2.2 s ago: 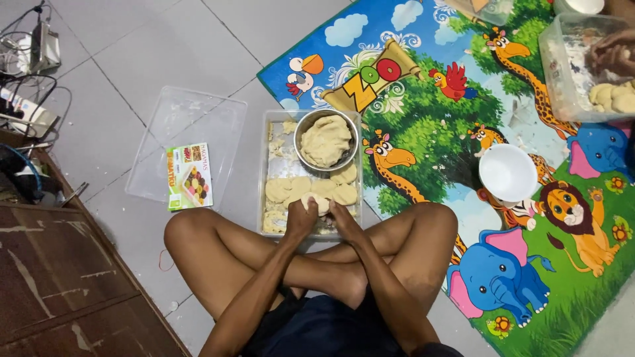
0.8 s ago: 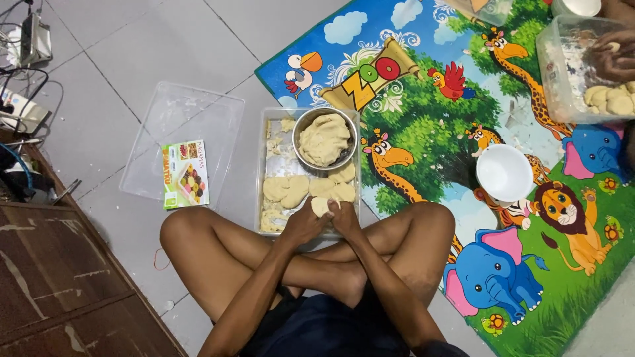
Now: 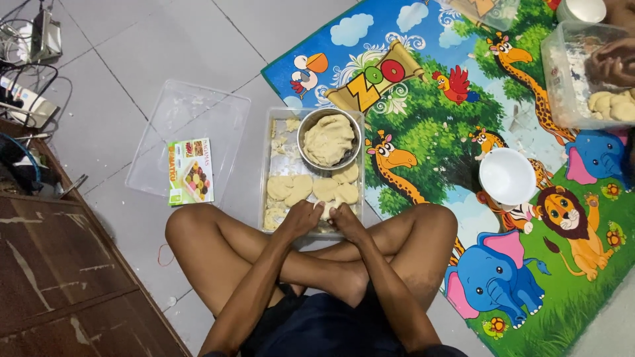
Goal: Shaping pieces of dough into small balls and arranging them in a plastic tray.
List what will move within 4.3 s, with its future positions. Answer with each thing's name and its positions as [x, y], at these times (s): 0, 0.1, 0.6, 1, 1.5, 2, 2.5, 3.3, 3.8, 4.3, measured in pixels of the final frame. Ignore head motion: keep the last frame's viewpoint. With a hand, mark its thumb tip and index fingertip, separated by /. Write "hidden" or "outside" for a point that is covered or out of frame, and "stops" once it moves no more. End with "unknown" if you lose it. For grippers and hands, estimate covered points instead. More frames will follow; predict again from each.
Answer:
small piece of pale dough: [325, 210] [325, 209] [323, 202] [311, 209] [311, 212] [294, 180] [292, 175] [304, 174] [317, 184] [315, 187]
left hand: [323, 205]/[312, 223] [324, 208]/[310, 223] [329, 198]/[318, 191] [305, 193]/[312, 197] [297, 201]/[313, 194] [285, 156]/[301, 161] [293, 155]/[279, 163] [277, 151]/[297, 156] [318, 189]/[319, 165] [309, 194]/[310, 170]
right hand: [327, 205]/[333, 223] [328, 203]/[332, 223] [332, 196]/[328, 221] [325, 219]/[326, 240] [356, 224]/[344, 237] [339, 206]/[337, 204] [319, 247]/[323, 247] [328, 179]/[329, 162] [321, 164]/[315, 166] [321, 157]/[304, 172]

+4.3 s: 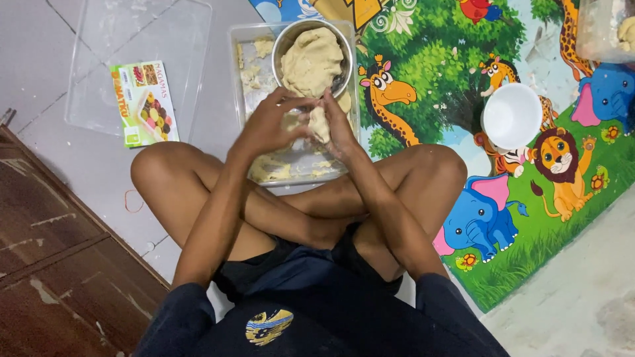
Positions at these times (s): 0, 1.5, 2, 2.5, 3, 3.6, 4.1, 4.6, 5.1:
small piece of pale dough: [319, 124] [310, 136] [314, 133] [290, 113] [270, 119] [301, 106] [341, 117] [307, 118] [286, 125]
left hand: [311, 134]/[314, 102] [293, 114]/[297, 103] [295, 123]/[312, 105] [316, 115]/[298, 92] [275, 83]/[270, 101] [280, 88]/[297, 90] [251, 77]/[255, 72] [312, 119]/[307, 96] [293, 97]/[295, 105]
right hand: [329, 86]/[304, 102] [310, 104]/[309, 136] [315, 98]/[311, 115] [348, 94]/[306, 92] [334, 99]/[326, 98] [303, 112]/[307, 97] [368, 84]/[348, 110] [341, 87]/[301, 99] [320, 112]/[293, 118]

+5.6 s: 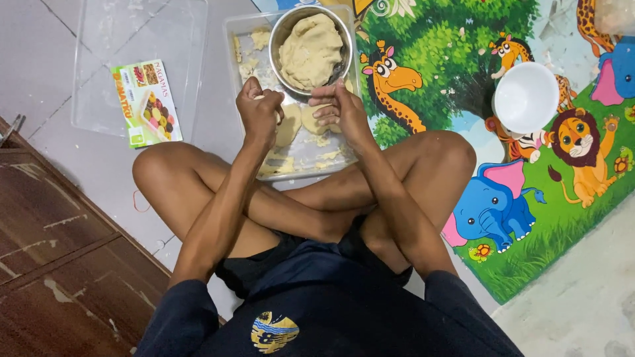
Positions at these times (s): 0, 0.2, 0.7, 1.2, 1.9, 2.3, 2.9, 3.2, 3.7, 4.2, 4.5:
small piece of pale dough: [266, 107] [275, 111] [329, 109] [317, 117] [309, 118] [307, 118] [303, 121] [308, 120] [311, 122] [310, 112] [311, 131]
left hand: [279, 95]/[258, 99] [271, 80]/[263, 90] [324, 133]/[327, 108] [304, 110]/[307, 102] [306, 113]/[305, 104] [295, 108]/[305, 101] [296, 110]/[302, 113] [302, 107]/[313, 90] [291, 99]/[313, 85] [306, 112]/[305, 119] [293, 118]/[295, 141]
right hand: [343, 81]/[315, 92] [308, 105]/[298, 100] [339, 80]/[326, 100] [325, 85]/[312, 110] [307, 135]/[308, 106] [305, 122]/[318, 124] [307, 118]/[313, 135] [306, 130]/[322, 137] [308, 118]/[313, 139] [325, 103]/[311, 139] [336, 104]/[312, 135]

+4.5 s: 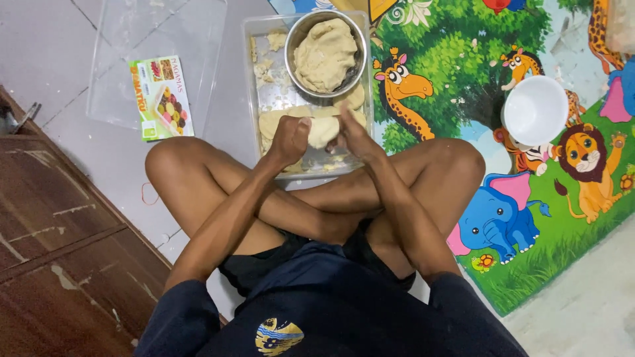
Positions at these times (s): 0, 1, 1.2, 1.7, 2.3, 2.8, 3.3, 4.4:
small piece of pale dough: [321, 130] [313, 120] [316, 129] [330, 118] [318, 116] [329, 117] [317, 112] [317, 113]
left hand: [304, 117]/[305, 140] [310, 117]/[315, 91] [303, 123]/[307, 132] [309, 104]/[321, 118] [307, 112]/[318, 114] [312, 109]/[316, 119] [314, 108]/[315, 118] [313, 111]/[319, 110]
right hand: [347, 105]/[322, 135] [336, 110]/[317, 130] [316, 143]/[323, 143] [327, 112]/[337, 134] [325, 125]/[331, 142] [325, 107]/[331, 130] [341, 105]/[315, 125] [336, 110]/[321, 141]

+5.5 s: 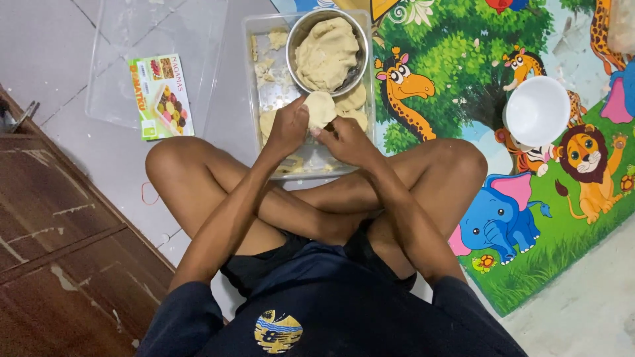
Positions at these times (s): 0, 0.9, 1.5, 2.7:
left hand: [304, 108]/[316, 104] [304, 109]/[314, 112] [300, 110]/[304, 120] [309, 111]/[328, 120]
right hand: [319, 126]/[326, 138] [333, 119]/[319, 120] [328, 120]/[322, 126] [332, 110]/[334, 139]

